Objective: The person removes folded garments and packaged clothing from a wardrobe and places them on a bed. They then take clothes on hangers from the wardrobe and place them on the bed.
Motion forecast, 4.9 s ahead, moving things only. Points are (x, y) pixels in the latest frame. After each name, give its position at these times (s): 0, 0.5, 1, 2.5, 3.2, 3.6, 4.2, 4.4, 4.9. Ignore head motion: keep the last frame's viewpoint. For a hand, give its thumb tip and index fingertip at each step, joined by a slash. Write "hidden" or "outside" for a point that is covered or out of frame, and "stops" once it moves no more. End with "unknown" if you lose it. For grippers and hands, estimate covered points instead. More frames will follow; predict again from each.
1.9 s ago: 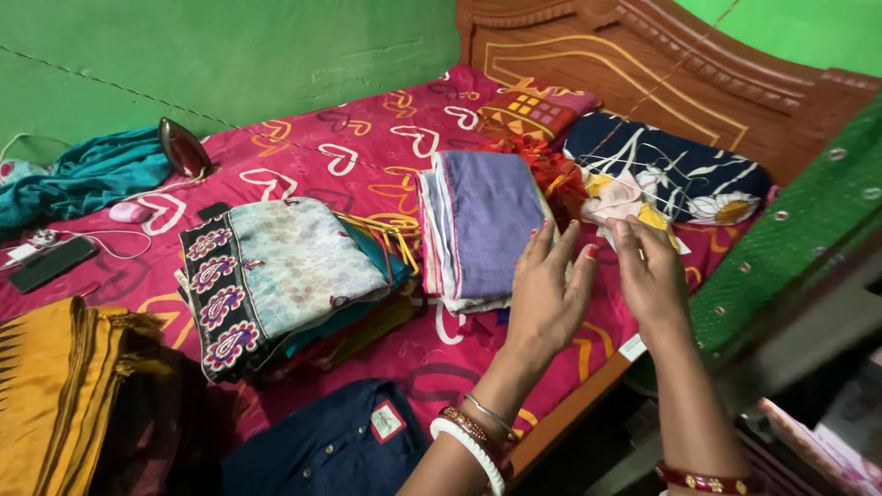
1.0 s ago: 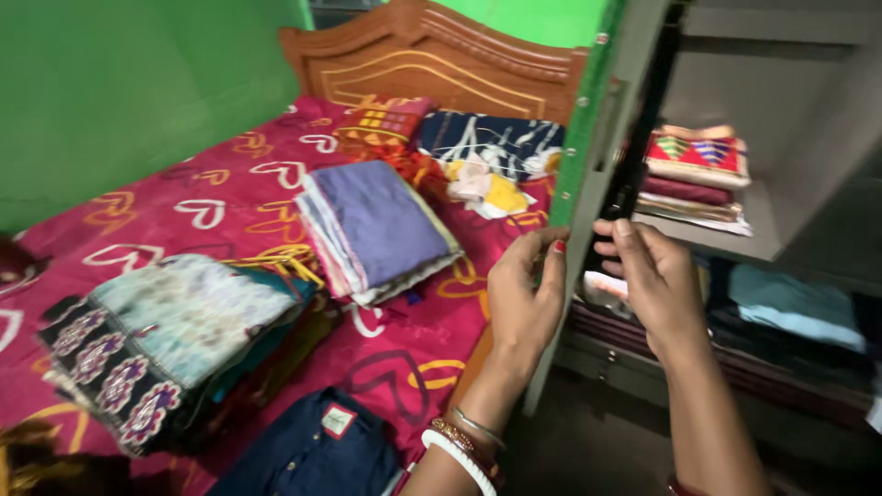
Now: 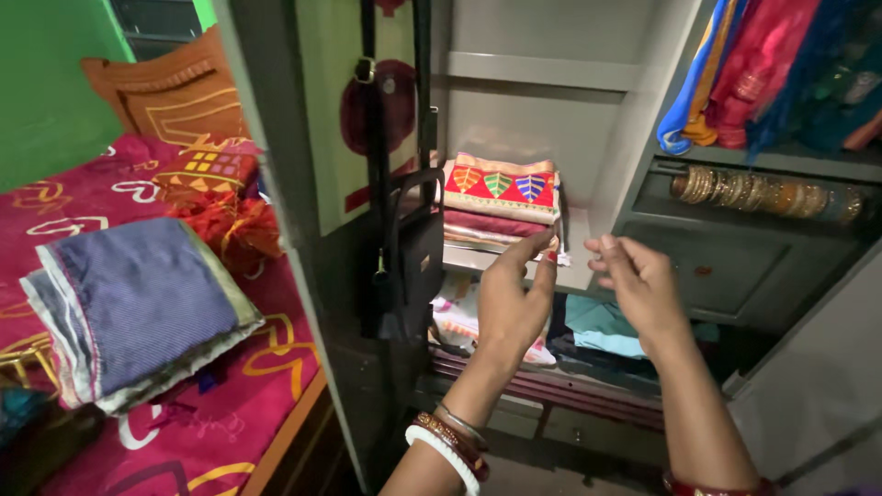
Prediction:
red leaf-patterned folded sari: (499, 186) (499, 186) (499, 186) (502, 167) (504, 193) (503, 199) (508, 197) (515, 190) (532, 173)
left hand: (548, 259)/(549, 231) (545, 201)/(541, 186) (526, 183)/(518, 172) (510, 205)/(485, 210) (504, 206)/(458, 209) (503, 213)/(457, 210) (496, 212)/(455, 194) (501, 203)/(466, 182) (520, 192)/(481, 164)
right hand: (608, 240)/(588, 246) (592, 189)/(580, 197) (549, 176)/(549, 180) (525, 196)/(521, 186) (515, 190)/(526, 168) (514, 191)/(527, 187) (517, 192)/(518, 188) (522, 179)/(523, 175) (542, 162)/(550, 156)

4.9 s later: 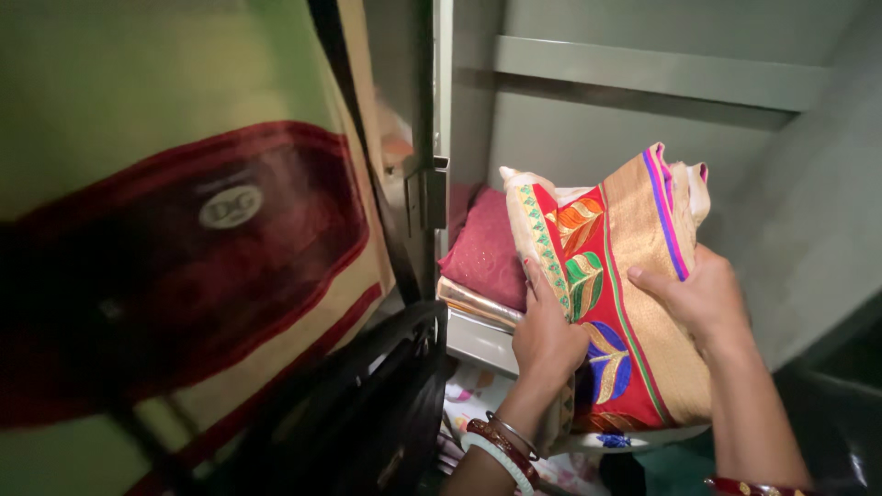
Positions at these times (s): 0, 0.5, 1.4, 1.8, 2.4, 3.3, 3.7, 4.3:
red leaf-patterned folded sari: (611, 300) (663, 382) outside hidden hidden hidden outside outside
left hand: (583, 326)/(518, 259) (590, 407)/(534, 294) outside outside unknown
right hand: (632, 272)/(647, 256) (697, 344)/(709, 316) outside unknown

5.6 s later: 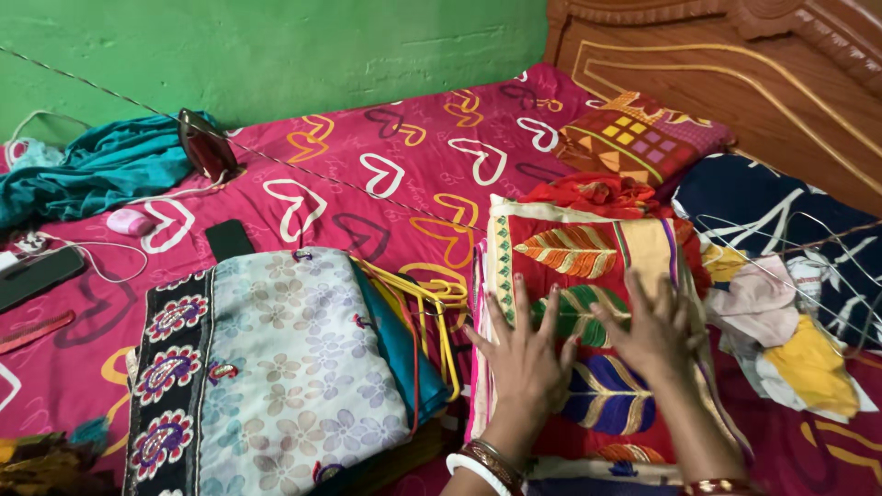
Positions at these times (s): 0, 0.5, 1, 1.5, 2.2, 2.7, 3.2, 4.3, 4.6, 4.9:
left hand: (577, 338)/(555, 285) (556, 312)/(542, 275) (558, 323)/(537, 282) (595, 338)/(561, 285) outside/(648, 464) unknown
right hand: (596, 309)/(634, 270) (577, 284)/(605, 259) (585, 286)/(616, 262) (600, 306)/(618, 290) (730, 479)/(679, 440) unknown

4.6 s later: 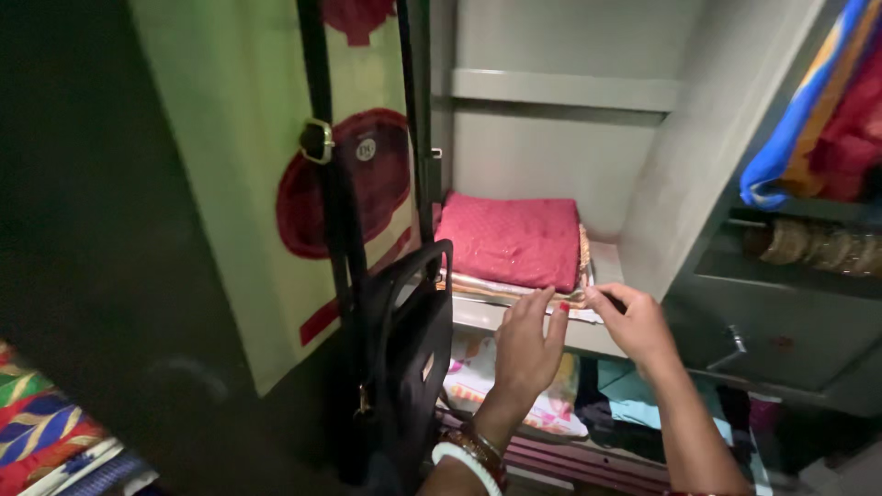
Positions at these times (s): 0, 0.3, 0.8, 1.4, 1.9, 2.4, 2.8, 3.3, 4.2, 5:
maroon sparkly folded sari: (510, 240) (510, 240) (510, 240) (510, 240) (514, 224) (517, 234) (526, 262) (520, 270) (522, 269) (562, 241)
left hand: (562, 311)/(549, 287) (554, 284)/(537, 269) (538, 239)/(525, 238) (522, 255)/(515, 262) (505, 268)/(506, 276) (498, 251)/(477, 276) (504, 266)/(467, 278) (505, 269)/(465, 275) (505, 277)/(468, 276) (533, 257)/(482, 242)
right hand: (591, 293)/(588, 294) (573, 273)/(583, 263) (538, 264)/(551, 226) (534, 284)/(530, 236) (534, 252)/(529, 236) (524, 258)/(522, 252) (518, 247)/(525, 237) (534, 254)/(545, 260) (537, 267)/(532, 275) (589, 240)/(587, 233)

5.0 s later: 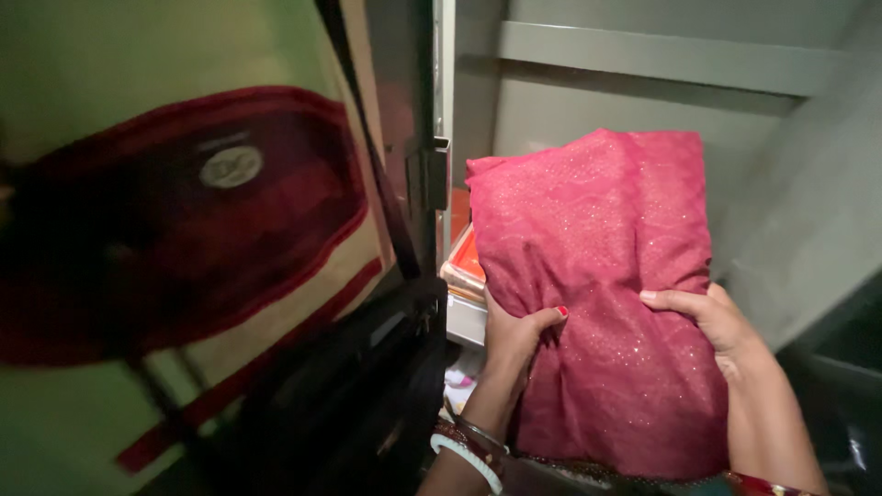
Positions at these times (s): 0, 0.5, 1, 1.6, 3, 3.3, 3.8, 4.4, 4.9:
maroon sparkly folded sari: (606, 296) (671, 414) outside outside hidden outside outside outside outside
left hand: (560, 311)/(498, 272) (599, 428)/(521, 335) outside unknown
right hand: (649, 298)/(649, 279) (736, 408)/(746, 392) outside outside outside outside (8, 431)/(32, 425) (47, 304)/(74, 312) (94, 297)/(129, 299)

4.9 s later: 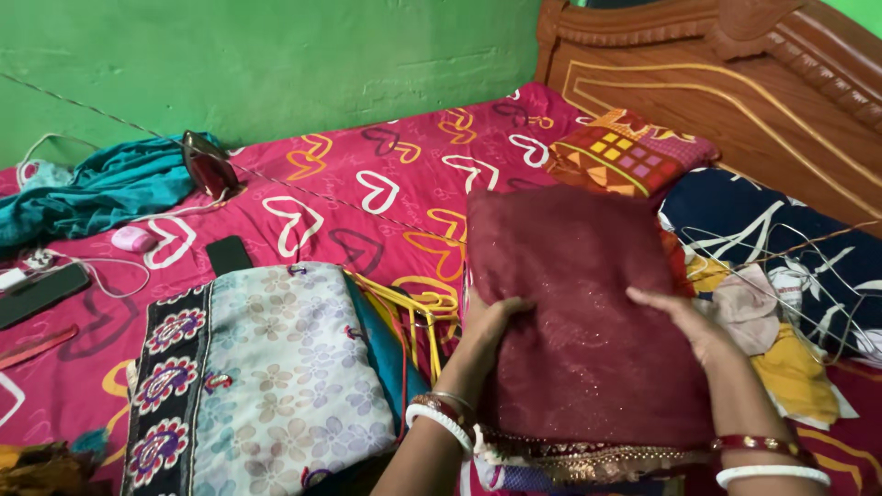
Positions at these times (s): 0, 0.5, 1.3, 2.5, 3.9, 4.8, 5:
left hand: (526, 302)/(497, 272) (586, 322)/(552, 265) (587, 323)/(560, 272) outside/(622, 444) unknown
right hand: (634, 296)/(630, 302) (576, 291)/(610, 253) (590, 279)/(618, 258) (776, 490)/(711, 423) unknown

